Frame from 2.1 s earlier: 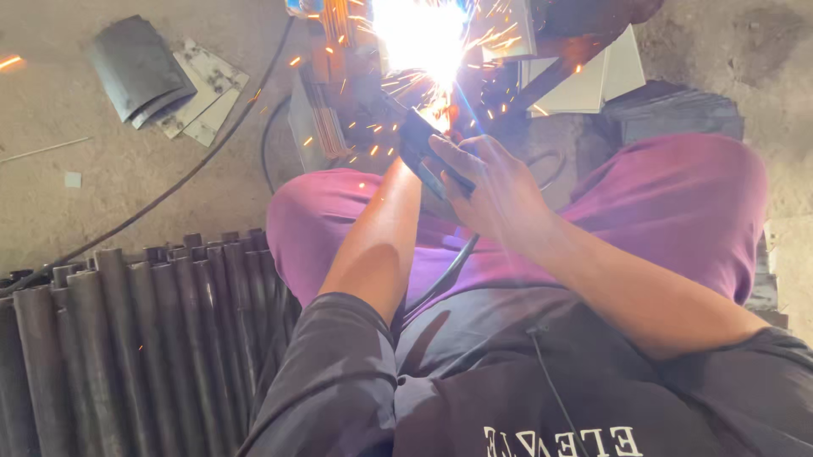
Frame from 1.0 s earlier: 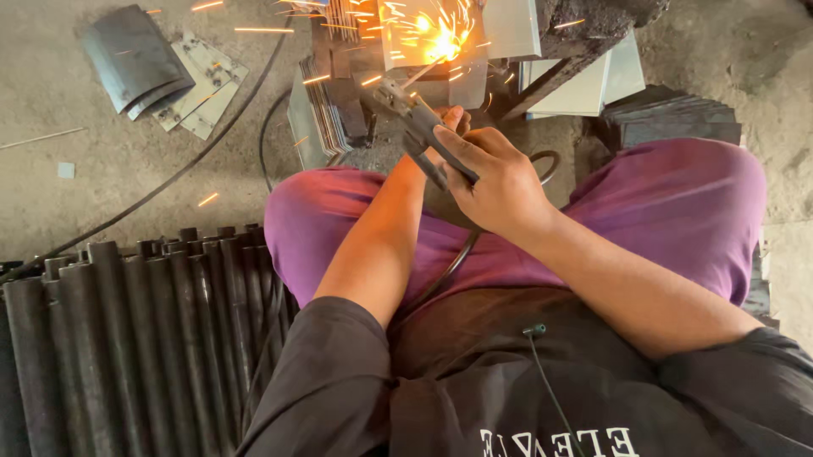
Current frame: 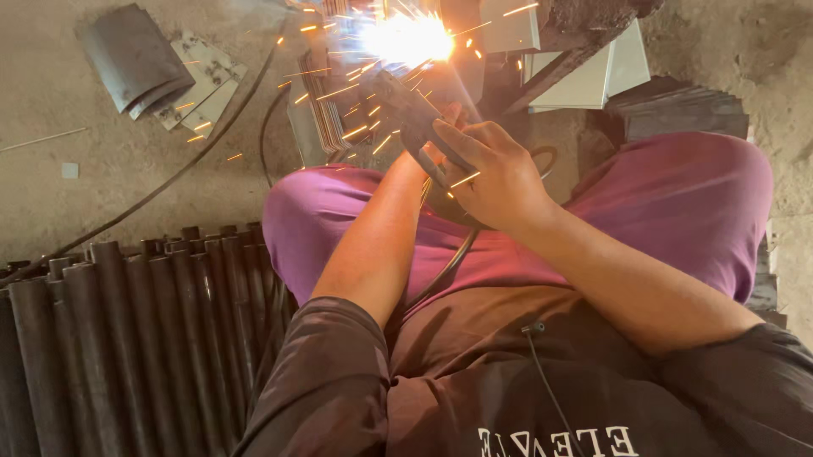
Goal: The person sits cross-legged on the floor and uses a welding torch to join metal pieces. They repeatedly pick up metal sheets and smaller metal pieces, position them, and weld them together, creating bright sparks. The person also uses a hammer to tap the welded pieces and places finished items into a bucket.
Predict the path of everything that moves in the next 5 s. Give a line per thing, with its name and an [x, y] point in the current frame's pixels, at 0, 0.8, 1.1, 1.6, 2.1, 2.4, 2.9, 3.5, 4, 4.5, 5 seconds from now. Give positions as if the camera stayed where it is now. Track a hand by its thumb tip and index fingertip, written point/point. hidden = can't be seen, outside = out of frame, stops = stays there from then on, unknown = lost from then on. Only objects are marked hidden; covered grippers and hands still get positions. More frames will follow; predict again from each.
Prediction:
welding electrode holder with cable: [419, 122] [634, 67] [605, 65] [596, 71] [594, 76] [589, 76] [585, 72] [583, 77] [590, 80] [592, 80] [601, 74]
left hand: [460, 104]/[463, 116] [475, 146]/[465, 99] [471, 157]/[458, 98] [472, 161]/[456, 114] [467, 166]/[456, 99] [461, 160]/[453, 110] [468, 184]/[454, 181] [471, 182]/[454, 179] [465, 180]/[454, 178] [467, 172]/[455, 169] [483, 154]/[454, 144]
right hand: [440, 161]/[437, 124] [618, 87]/[645, 41] [564, 116]/[619, 59] [556, 123]/[605, 60] [552, 126]/[600, 63] [549, 125]/[593, 67] [544, 122]/[604, 62] [542, 128]/[592, 66] [549, 126]/[591, 64] [553, 126]/[591, 68] [573, 110]/[603, 63]

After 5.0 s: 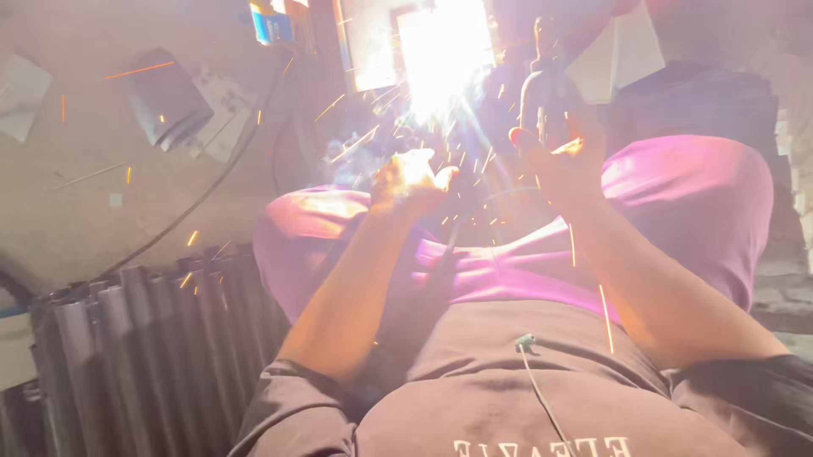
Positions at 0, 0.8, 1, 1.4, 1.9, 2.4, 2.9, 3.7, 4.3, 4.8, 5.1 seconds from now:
welding electrode holder with cable: [544, 89] [381, 123] [374, 114] [377, 105] [376, 100] [370, 98] [372, 97] [372, 122] stops
silver metal sheet with welded tab: [417, 32] [400, 28] [402, 27] [403, 24] [397, 23] [391, 25] [393, 26] [401, 28] stops
left hand: [453, 171]/[427, 163] [446, 150]/[442, 136] [448, 152]/[445, 141] [457, 151]/[457, 130] [451, 144]/[452, 125] [452, 147]/[449, 130] [451, 149]/[448, 135] [443, 155]/[439, 142] [446, 148]/[442, 134] stops
right hand: [521, 125]/[546, 78] [409, 164]/[398, 128] [402, 157]/[389, 120] [406, 149]/[396, 118] [407, 145]/[397, 115] [401, 143]/[386, 102] [402, 142]/[386, 99] [404, 162]/[388, 127] stops

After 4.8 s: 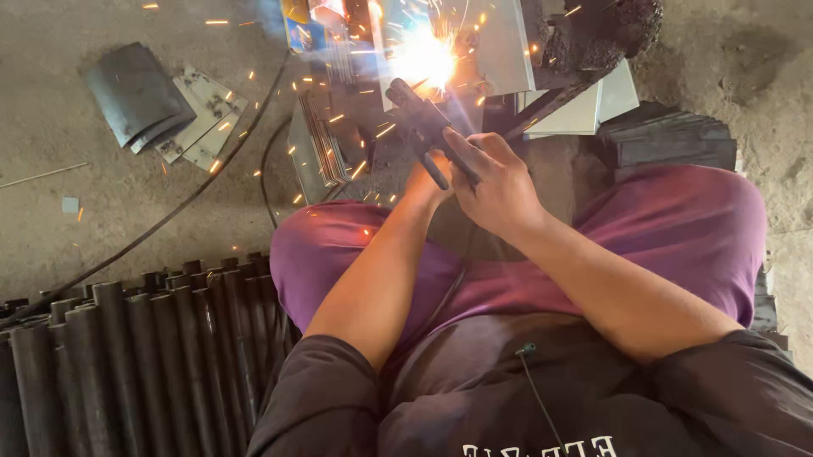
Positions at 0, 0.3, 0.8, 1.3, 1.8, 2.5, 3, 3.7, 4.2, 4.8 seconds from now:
welding electrode holder with cable: [427, 124] [427, 124] [428, 125] [430, 125] [552, 77] [533, 97] [527, 96] [528, 99] [527, 100] [548, 83]
left hand: [470, 157]/[463, 143] [471, 157]/[462, 144] [469, 157]/[457, 138] [469, 160]/[454, 140] [459, 152]/[446, 171] [453, 150]/[441, 178] [450, 149]/[435, 167] [448, 150]/[430, 166] [449, 149]/[429, 170] [435, 138]/[444, 147]
right hand: [455, 169]/[448, 132] [454, 169]/[448, 133] [456, 170]/[451, 133] [457, 169]/[451, 131] [538, 119]/[554, 76] [499, 138]/[539, 101] [492, 143]/[537, 103] [494, 140]/[529, 99] [494, 142]/[527, 104] [517, 121]/[545, 95]

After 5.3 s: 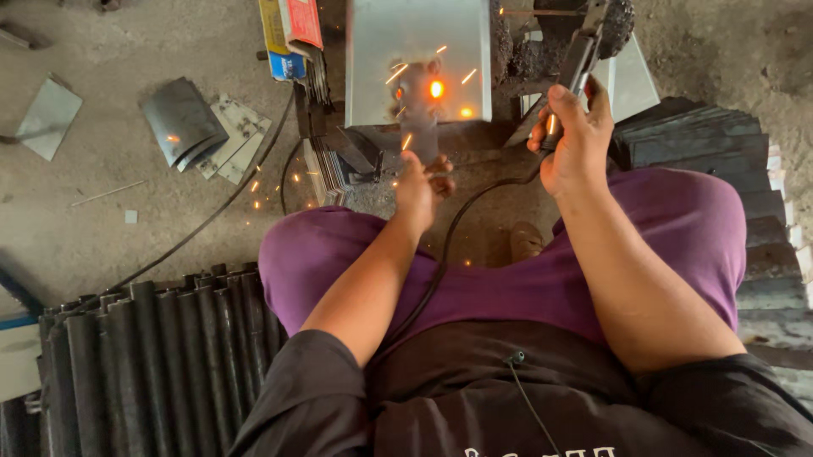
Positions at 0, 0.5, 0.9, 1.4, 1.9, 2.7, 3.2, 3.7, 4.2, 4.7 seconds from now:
welding electrode holder with cable: [574, 70] [509, 74] [502, 79] [495, 88] [489, 92] [488, 97] [487, 98] [625, 79] [742, 252] [669, 230]
silver metal sheet with welded tab: [419, 53] [447, 64] [452, 71] [458, 64] [454, 65] [454, 65] [454, 65] [454, 65] [447, 69] [481, 57]
left hand: [403, 154]/[441, 164] [354, 136]/[377, 163] [342, 134]/[369, 158] [333, 134]/[350, 147] [330, 134]/[351, 146] [321, 133]/[340, 150] [322, 134]/[341, 153] [333, 141]/[348, 159] [349, 139]/[361, 146] [396, 80]/[415, 94]
right hand: [560, 90]/[567, 79] [488, 121]/[516, 71] [480, 131]/[518, 79] [479, 131]/[496, 94] [472, 139]/[496, 94] [473, 139]/[485, 104] [472, 141]/[484, 107] [657, 63]/[628, 76] [751, 238]/[732, 229] [667, 217]/[658, 219]

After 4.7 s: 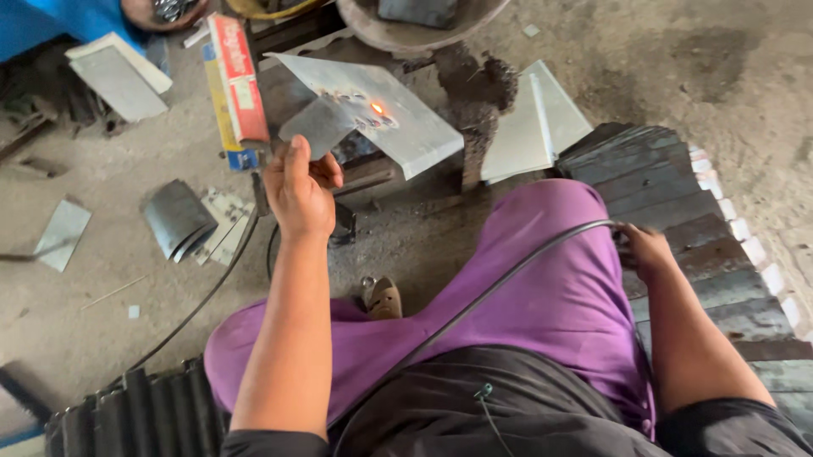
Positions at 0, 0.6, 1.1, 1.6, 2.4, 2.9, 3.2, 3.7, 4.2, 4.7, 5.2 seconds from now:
silver metal sheet with welded tab: [368, 112] [640, 136] [647, 101] [489, 143] stops
plain silver metal sheet: hidden hidden hidden hidden [271, 245] [284, 232] [268, 225] [154, 207] [316, 108] [349, 107] [350, 108]
dark metal strip: hidden hidden hidden hidden hidden [465, 184] [470, 179] [479, 176] [501, 158] [509, 102] hidden
left hand: [295, 141]/[320, 149] [440, 59]/[462, 93] [323, 159]/[345, 172] [223, 188]/[251, 200] [248, 252]/[255, 258] [300, 249]/[289, 251] [276, 246]/[275, 246] [160, 257]/[161, 254] [263, 155]/[280, 135] [343, 176]/[348, 153] [349, 186]/[345, 152]
right hand: [622, 224]/[617, 227] [740, 185]/[719, 167] [679, 104]/[666, 118] [541, 187]/[532, 193] unknown

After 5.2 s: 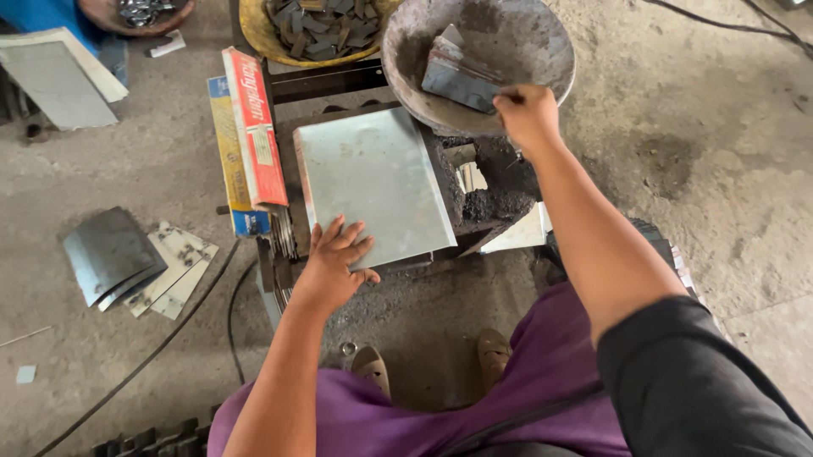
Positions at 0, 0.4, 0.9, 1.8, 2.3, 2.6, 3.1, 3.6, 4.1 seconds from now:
small gray metal tab: [460, 86] [455, 91] [466, 93] [464, 334] [386, 252] stops
dark metal strip: hidden hidden hidden [472, 285] [605, 293] [683, 301] hidden hidden hidden
left hand: [378, 280]/[372, 241] [371, 270]/[369, 241] [363, 269]/[364, 251] [448, 323]/[459, 312] [387, 274]/[388, 264] [385, 275]/[382, 267] [384, 274]/[382, 261] [383, 274]/[378, 261] [381, 276]/[377, 266]
right hand: [499, 101]/[498, 97] [496, 94]/[499, 77] [500, 83]/[500, 76] [504, 269]/[488, 277] [600, 319]/[605, 276] [679, 321]/[693, 291] [670, 323]/[654, 342] [659, 299]/[649, 293] outside/[798, 153]

